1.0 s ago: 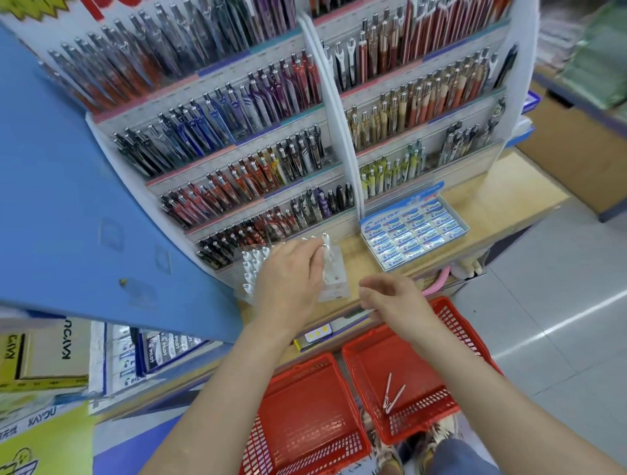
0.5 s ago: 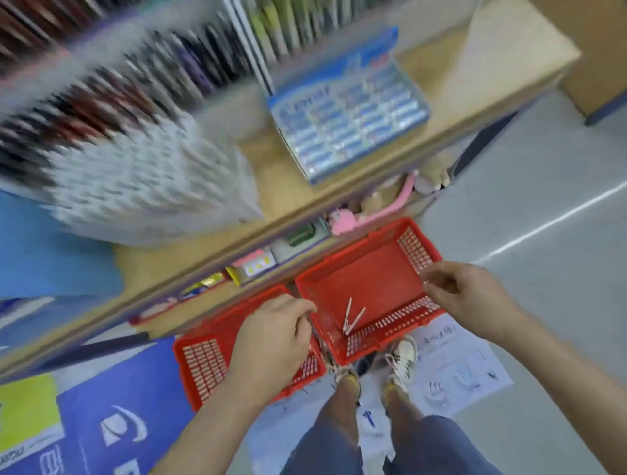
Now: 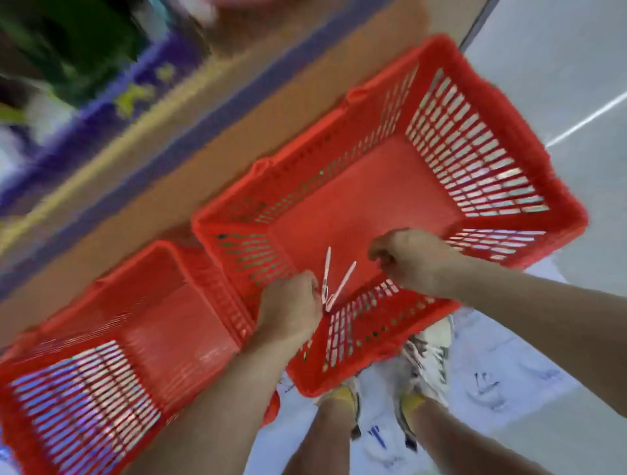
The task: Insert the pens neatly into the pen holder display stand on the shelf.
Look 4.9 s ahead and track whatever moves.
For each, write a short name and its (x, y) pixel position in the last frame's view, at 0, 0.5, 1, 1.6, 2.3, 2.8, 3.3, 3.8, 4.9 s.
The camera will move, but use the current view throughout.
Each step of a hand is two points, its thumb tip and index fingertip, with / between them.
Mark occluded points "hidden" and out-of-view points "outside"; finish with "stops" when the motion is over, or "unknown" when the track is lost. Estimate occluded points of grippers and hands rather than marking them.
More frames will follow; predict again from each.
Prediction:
white pen: (326, 274) (329, 260) (321, 230) hidden hidden hidden hidden hidden hidden
white pen: (341, 286) (340, 289) (359, 254) hidden hidden hidden hidden hidden hidden
left hand: (314, 289)/(315, 285) (321, 266)/(318, 266) (324, 236)/(334, 245) unknown
right hand: (383, 260)/(366, 256) (345, 265)/(336, 264) (392, 255)/(382, 257) unknown

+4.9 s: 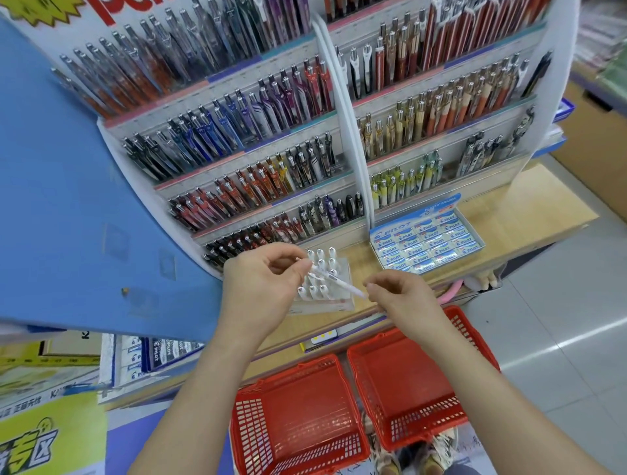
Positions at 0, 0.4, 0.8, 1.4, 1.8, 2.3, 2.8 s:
left hand: (307, 262)/(312, 261) (312, 260)/(314, 260) (322, 275)/(320, 281) (327, 269)/(325, 277) (333, 274)/(329, 282) (341, 282)/(333, 281) (260, 276)/(249, 258)
right hand: (366, 284)/(363, 287) (353, 293)/(345, 280) (350, 291)/(341, 279) (350, 293)/(342, 277) (347, 292)/(344, 276) (349, 292)/(345, 272) (350, 290)/(344, 264)

